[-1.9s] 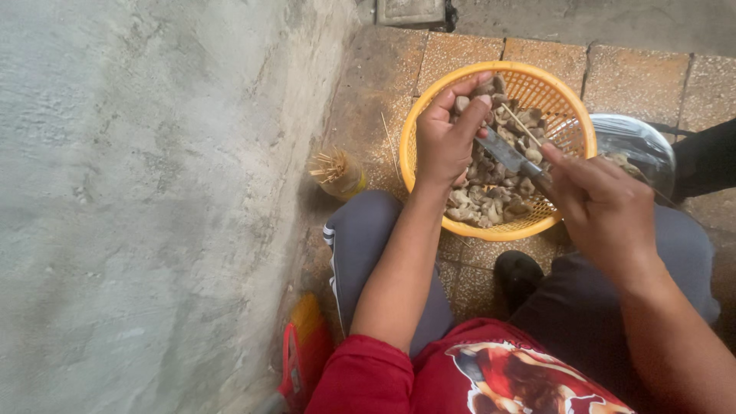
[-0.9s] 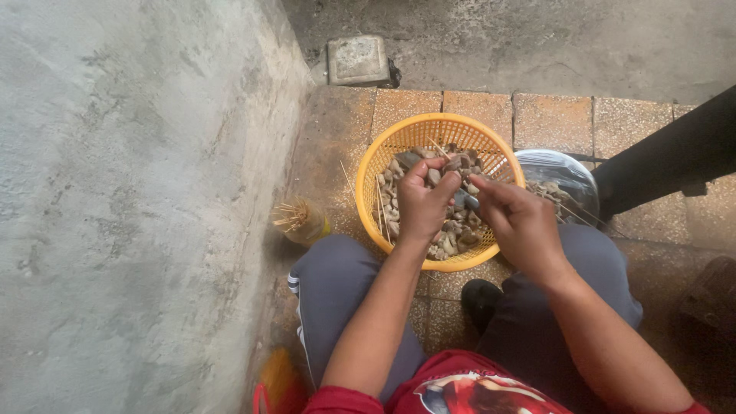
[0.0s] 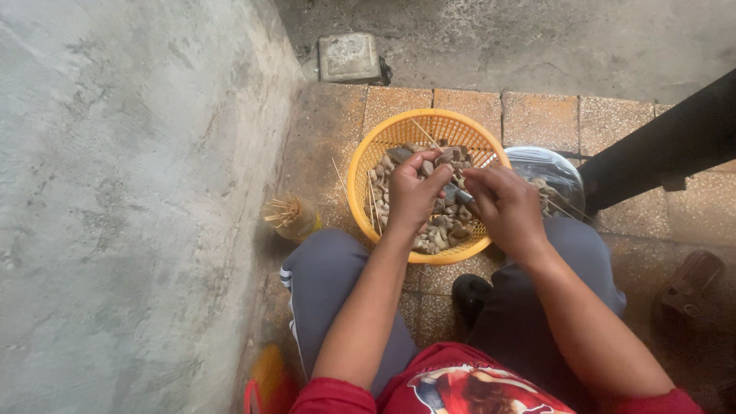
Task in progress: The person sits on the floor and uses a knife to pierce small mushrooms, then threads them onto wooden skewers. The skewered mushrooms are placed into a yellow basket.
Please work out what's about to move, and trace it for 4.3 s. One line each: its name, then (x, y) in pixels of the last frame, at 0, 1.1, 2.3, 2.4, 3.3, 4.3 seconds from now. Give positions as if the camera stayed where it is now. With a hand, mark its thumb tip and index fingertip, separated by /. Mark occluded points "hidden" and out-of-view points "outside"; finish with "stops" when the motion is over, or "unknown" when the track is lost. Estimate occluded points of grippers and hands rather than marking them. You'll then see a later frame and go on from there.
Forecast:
wooden skewer threaded with mushrooms: (444, 152) (455, 151) (461, 147) (463, 145) (442, 156) (493, 127)
handful of grey mushroom pieces: (432, 166) (423, 162) (445, 182) (447, 184) (434, 179) (454, 198)
left hand: (449, 168)/(446, 154) (422, 150)/(425, 128) (443, 166)/(443, 151) (448, 167)/(448, 154) (425, 158)/(438, 151) (464, 177)/(464, 168)
right hand: (469, 183)/(467, 172) (486, 179)/(484, 170) (460, 184)/(462, 172) (462, 181)/(464, 173) (446, 194)/(444, 185) (488, 161)/(481, 174)

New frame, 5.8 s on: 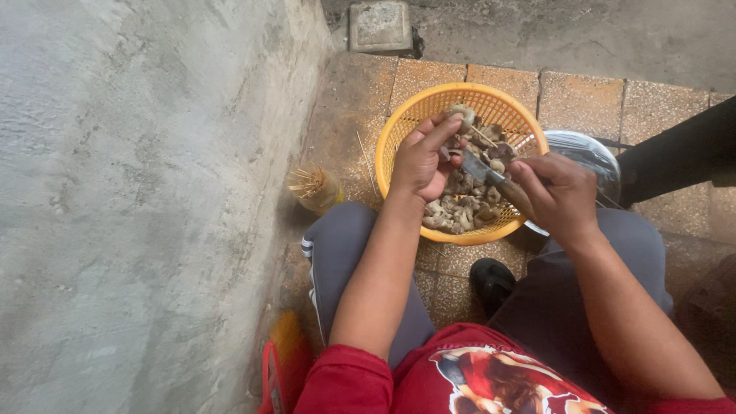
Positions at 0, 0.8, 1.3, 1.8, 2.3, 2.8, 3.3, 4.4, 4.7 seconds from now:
wooden skewer threaded with mushrooms: (488, 140) (491, 142) (489, 140) (489, 137) (509, 131) (494, 136) (548, 103) (486, 138) (487, 140)
handful of grey mushroom pieces: (450, 147) (447, 136) (456, 142) (467, 152) (461, 136) (485, 164) (485, 164) (441, 114) (445, 120)
left hand: (455, 122)/(456, 115) (465, 131)/(467, 126) (479, 136)/(479, 127) (494, 142)/(496, 139) (453, 127)/(470, 103) (483, 129)/(503, 124) (517, 158)/(521, 145) (451, 110)/(453, 91) (461, 116)/(460, 93)
right hand: (513, 166)/(515, 163) (519, 165)/(520, 160) (508, 167)/(516, 158) (511, 171)/(517, 160) (529, 159)/(526, 154) (491, 178)/(493, 164) (538, 151)/(529, 151) (519, 174)/(522, 166) (520, 174)/(521, 165)

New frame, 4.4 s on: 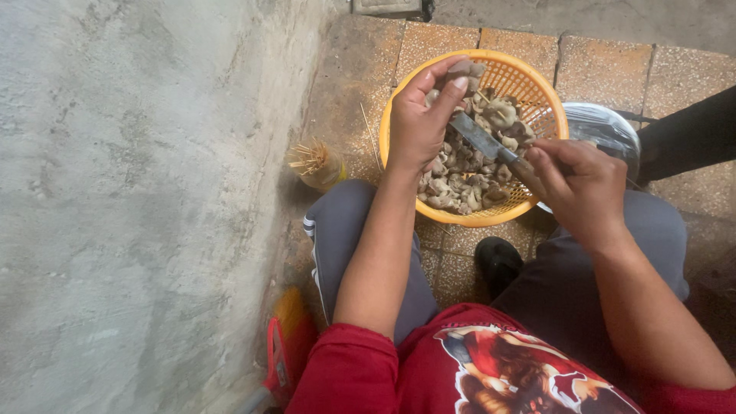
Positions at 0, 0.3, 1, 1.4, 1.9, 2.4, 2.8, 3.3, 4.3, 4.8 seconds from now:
wooden skewer threaded with mushrooms: (500, 115) (502, 116) (503, 116) (500, 110) (509, 94) (601, 159) (591, 163) stops
handful of grey mushroom pieces: (451, 85) (455, 92) (464, 98) (454, 91) (462, 94) (470, 98) (445, 93) (423, 76) (423, 70) (438, 67)
left hand: (462, 81)/(465, 59) (473, 87)/(473, 62) (490, 93)/(490, 63) (474, 80)/(465, 58) (518, 110)/(524, 104) (462, 101)/(466, 70) (427, 83)/(447, 59) (407, 62)/(424, 56) (413, 63)/(416, 50) (427, 66)/(427, 44)
right hand: (532, 151)/(536, 143) (534, 151)/(535, 141) (535, 154)/(520, 161) (520, 148)/(532, 134) (536, 139)/(537, 130) (631, 182)/(633, 175) (605, 183)/(611, 177) (448, 147)/(456, 143) (431, 179)/(446, 177) (459, 177)/(479, 182)

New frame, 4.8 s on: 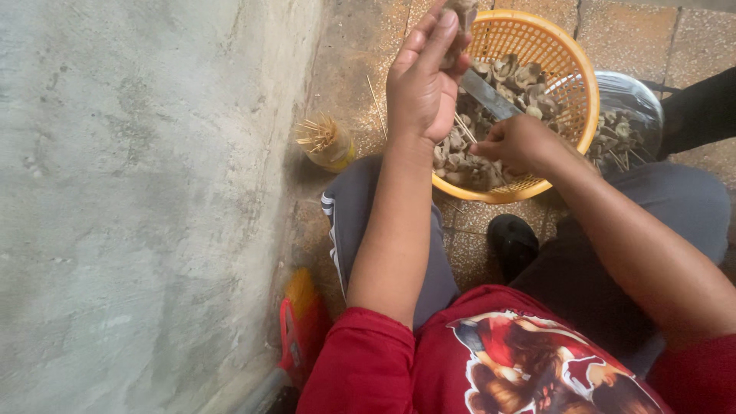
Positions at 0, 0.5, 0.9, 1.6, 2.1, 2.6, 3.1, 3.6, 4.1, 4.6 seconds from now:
wooden skewer threaded with mushrooms: (463, 127) (533, 69) (525, 89) (537, 83) (547, 83) (549, 68) (561, 63) (547, 73) (536, 88) (526, 95)
bare wooden skewer: (462, 131) (486, 153) stops
handful of grey mushroom pieces: (458, 29) (457, 42) (476, 39) (494, 45) (510, 59) (521, 102) (500, 88) (498, 65) (493, 55) (479, 44)
left hand: (447, 28)/(446, 3) (445, 35)/outside (478, 50)/(468, 7) (497, 52)/(498, 30) (524, 62)/(523, 38) (559, 107)/(555, 88) (502, 75)/(518, 51) (490, 73)/(490, 39) (482, 59)/(494, 30) (483, 53)/(478, 27)
right hand: (473, 153)/(494, 157) (548, 117)/(545, 119) (562, 131)/(557, 121) (570, 130)/(569, 118) (578, 131)/(572, 115) (572, 111)/(570, 116) (576, 113)/(577, 108) (578, 120)/(577, 116) (570, 126)/(572, 124) (571, 136)/(576, 131)

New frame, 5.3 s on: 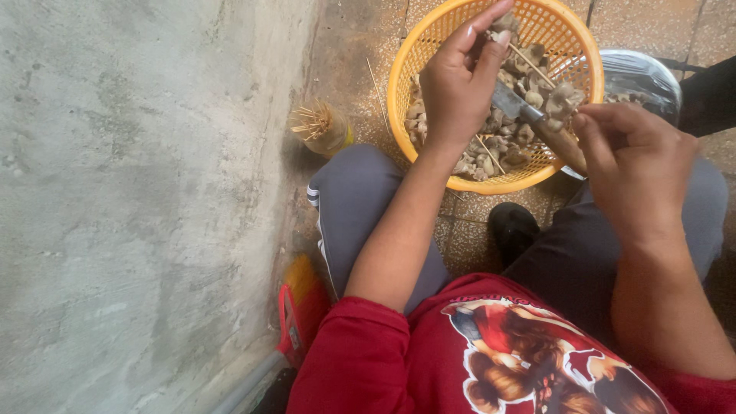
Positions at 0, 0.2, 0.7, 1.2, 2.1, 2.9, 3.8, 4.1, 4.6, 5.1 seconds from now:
wooden skewer threaded with mushrooms: (542, 75) (541, 74) (544, 72) (535, 84) (532, 54) (644, 26) (614, 36) (592, 42) (595, 44) (589, 47)
handful of grey mushroom pieces: (500, 30) (497, 28) (515, 37) (513, 56) (528, 40) hidden hidden hidden hidden hidden
left hand: (501, 48)/(498, 15) (500, 32)/(499, 8) (520, 44)/(521, 14) (528, 68)/(533, 39) (535, 48)/(540, 37) (480, 67)/(485, 64) (474, 125)/(466, 119) (481, 153)/(480, 155) (465, 132)/(483, 128) (474, 166)/(476, 162)
right hand: (583, 117)/(587, 106) (575, 115)/(579, 105) (579, 115)/(581, 108) (570, 124)/(563, 119) (567, 110)/(568, 107) (649, 84)/(650, 77) (629, 85)/(623, 85) (607, 88)/(605, 84) (612, 89)/(609, 84) (606, 93)/(605, 88)

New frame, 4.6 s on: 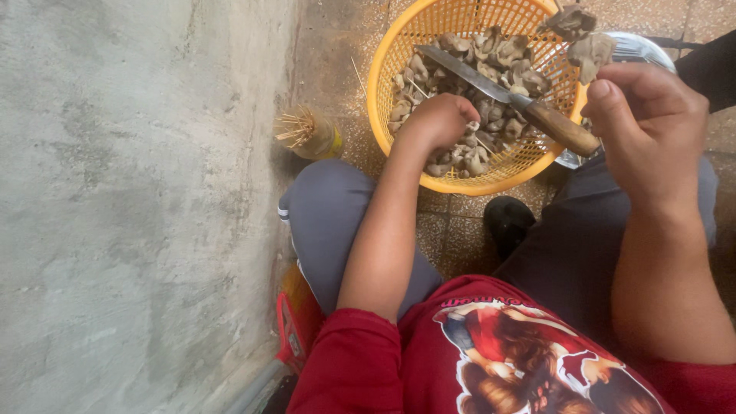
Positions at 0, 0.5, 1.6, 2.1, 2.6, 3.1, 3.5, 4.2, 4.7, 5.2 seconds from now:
wooden skewer threaded with mushrooms: (578, 33) (572, 37) (566, 35) (571, 36) (572, 35) (560, 40) (555, 43) (542, 40) (534, 40) (513, 52)
bare wooden skewer: (451, 116) (451, 116) (451, 116) (451, 116) (451, 116) (451, 116) (451, 116) (451, 116) (483, 100) (466, 126)
left hand: (455, 128)/(473, 122) (466, 162)/(468, 157) (491, 143)/(490, 136) (468, 117)/(470, 117) (448, 101)/(451, 100) (445, 74)/(441, 79) (435, 80)/(435, 78) (439, 100)/(442, 106) (445, 53)/(454, 53) (468, 42)/(472, 30)
right hand: (598, 80)/(596, 74) (592, 85)/(591, 79) (588, 84)/(586, 78) (595, 87)/(595, 79) (595, 81)/(593, 73) (583, 83)/(583, 75) (581, 87)/(578, 79) (576, 86)/(574, 85) (571, 87)/(566, 82) (548, 90)/(548, 83)

